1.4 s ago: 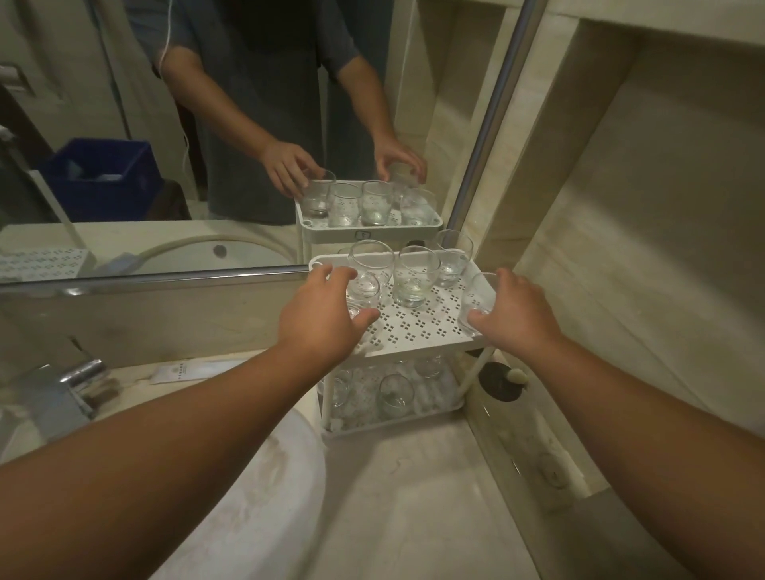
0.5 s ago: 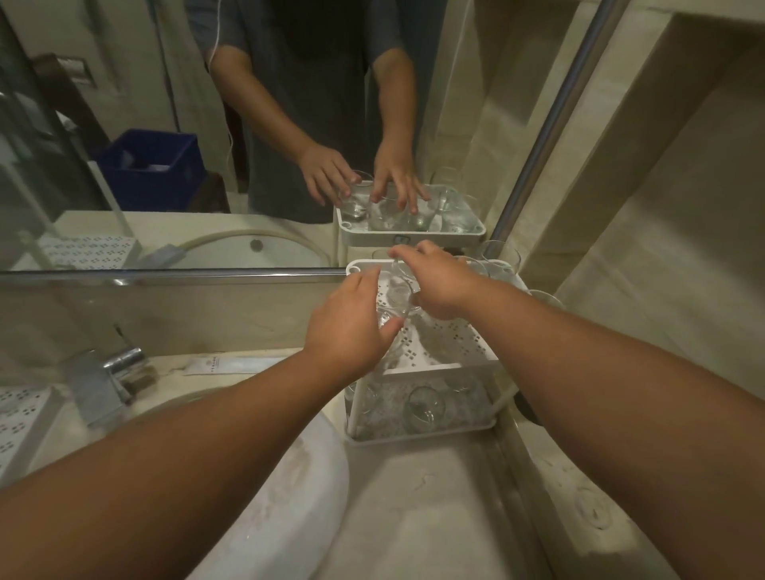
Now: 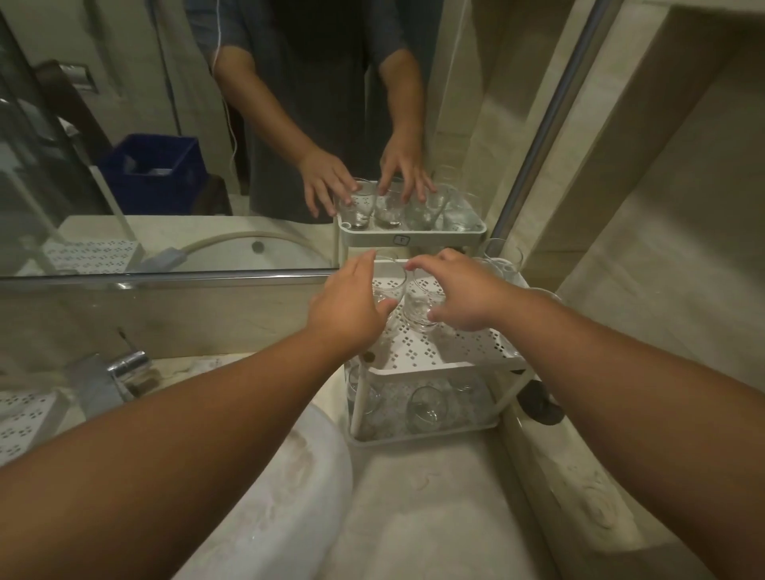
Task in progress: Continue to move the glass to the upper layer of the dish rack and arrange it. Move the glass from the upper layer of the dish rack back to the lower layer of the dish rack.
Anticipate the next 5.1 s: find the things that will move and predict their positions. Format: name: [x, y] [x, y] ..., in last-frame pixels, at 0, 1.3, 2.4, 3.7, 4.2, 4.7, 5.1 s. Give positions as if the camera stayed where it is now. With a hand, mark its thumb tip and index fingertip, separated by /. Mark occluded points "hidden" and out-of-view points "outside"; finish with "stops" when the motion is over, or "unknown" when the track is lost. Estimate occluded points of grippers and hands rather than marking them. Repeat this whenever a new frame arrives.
clear drinking glass: [386, 285] [387, 264] stops
clear rounded glass: [422, 298] [398, 332] [405, 319] [398, 329] stops
tall thick-bottomed glass: [467, 294] [467, 294] [461, 297] [449, 297] stops
left hand: [395, 296]/[369, 244] [395, 277]/[375, 226] [444, 326]/[427, 297] [418, 342]/[383, 271] [397, 399]/[365, 331] [385, 476]/[373, 422] [396, 493]/[375, 449]
right hand: [423, 313]/[404, 259] [379, 334]/[393, 287] [443, 291]/[449, 260] [447, 301]/[466, 261] [462, 384]/[471, 346] [439, 466]/[441, 430] [423, 444]/[427, 403]

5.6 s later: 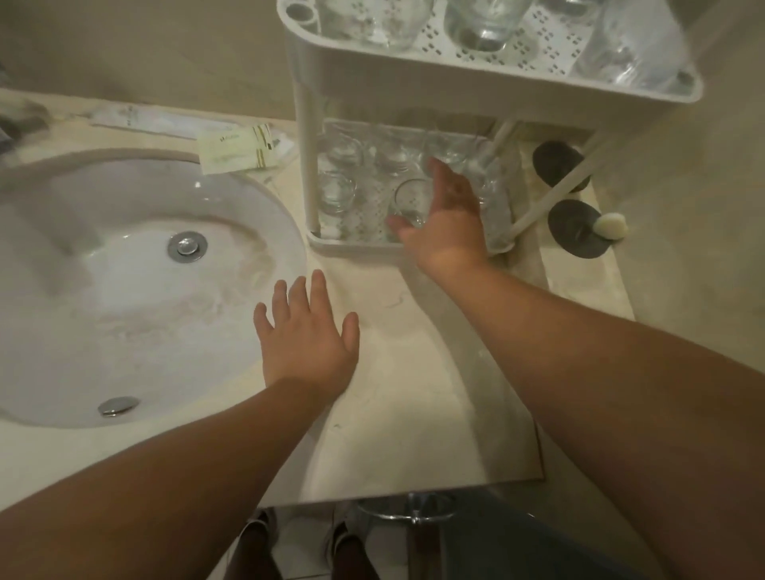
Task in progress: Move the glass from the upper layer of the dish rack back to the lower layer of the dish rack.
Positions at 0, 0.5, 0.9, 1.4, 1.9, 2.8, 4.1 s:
small clear glass: [414, 208] [441, 208] [469, 211] [475, 220] [484, 223] stops
small clear glass: [335, 197] [335, 197] [335, 197] [335, 197] [337, 186] [402, 212] [435, 212]
small clear glass: [341, 152] [341, 152] [341, 152] [341, 152] [341, 152] [341, 152] [340, 136]
right hand: [391, 212]/[432, 159] [422, 211]/[438, 165] [456, 218]/[469, 186] [465, 221]/[475, 175] [316, 185]/[333, 130] [386, 217]/[387, 170] [322, 137]/[333, 88]

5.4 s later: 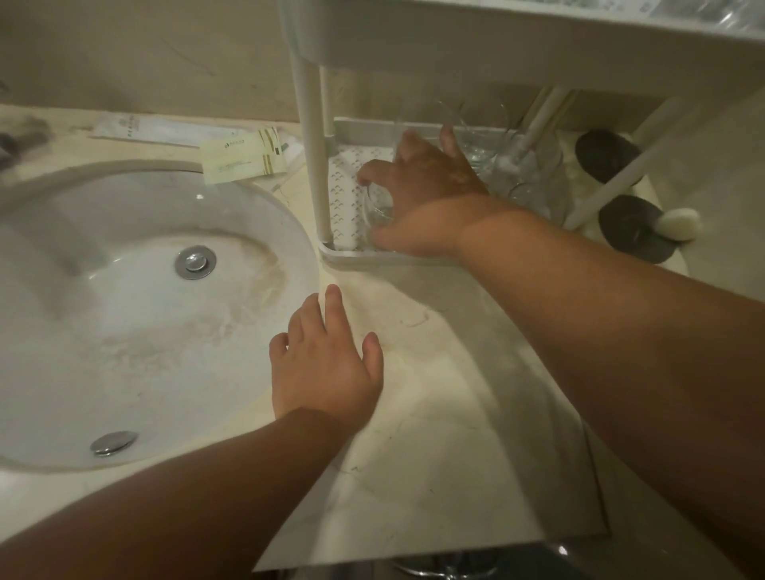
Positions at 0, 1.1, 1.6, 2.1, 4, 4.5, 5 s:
greenish clear glass: [480, 138] [480, 138] [480, 138] [480, 138] [436, 138] [447, 152] [453, 154]
right hand: [365, 227]/[354, 176] [488, 157]/[515, 110] unknown

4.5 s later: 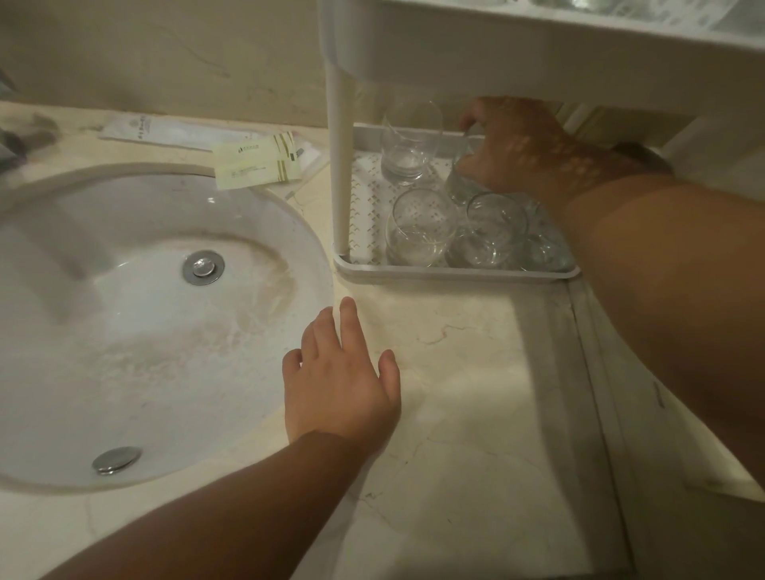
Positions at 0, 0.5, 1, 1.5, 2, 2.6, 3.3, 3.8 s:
small clear glass: [421, 227] [421, 227] [421, 227] [421, 227] [421, 227] [421, 227] [421, 227] [413, 242]
clear glass tumbler: [410, 141] [410, 141] [410, 141] [410, 141] [403, 144] [422, 162] [424, 172] hidden
greenish clear glass: [473, 165] [480, 167] [477, 171] [479, 169] hidden hidden hidden [501, 165]
right hand: [459, 158]/[462, 126] [465, 176]/[460, 147] [458, 182]/[453, 151] [458, 169]/[455, 153] [381, 149]/[386, 88] [405, 181]/[392, 141] [391, 171]/[395, 160] [384, 207]/[386, 192]

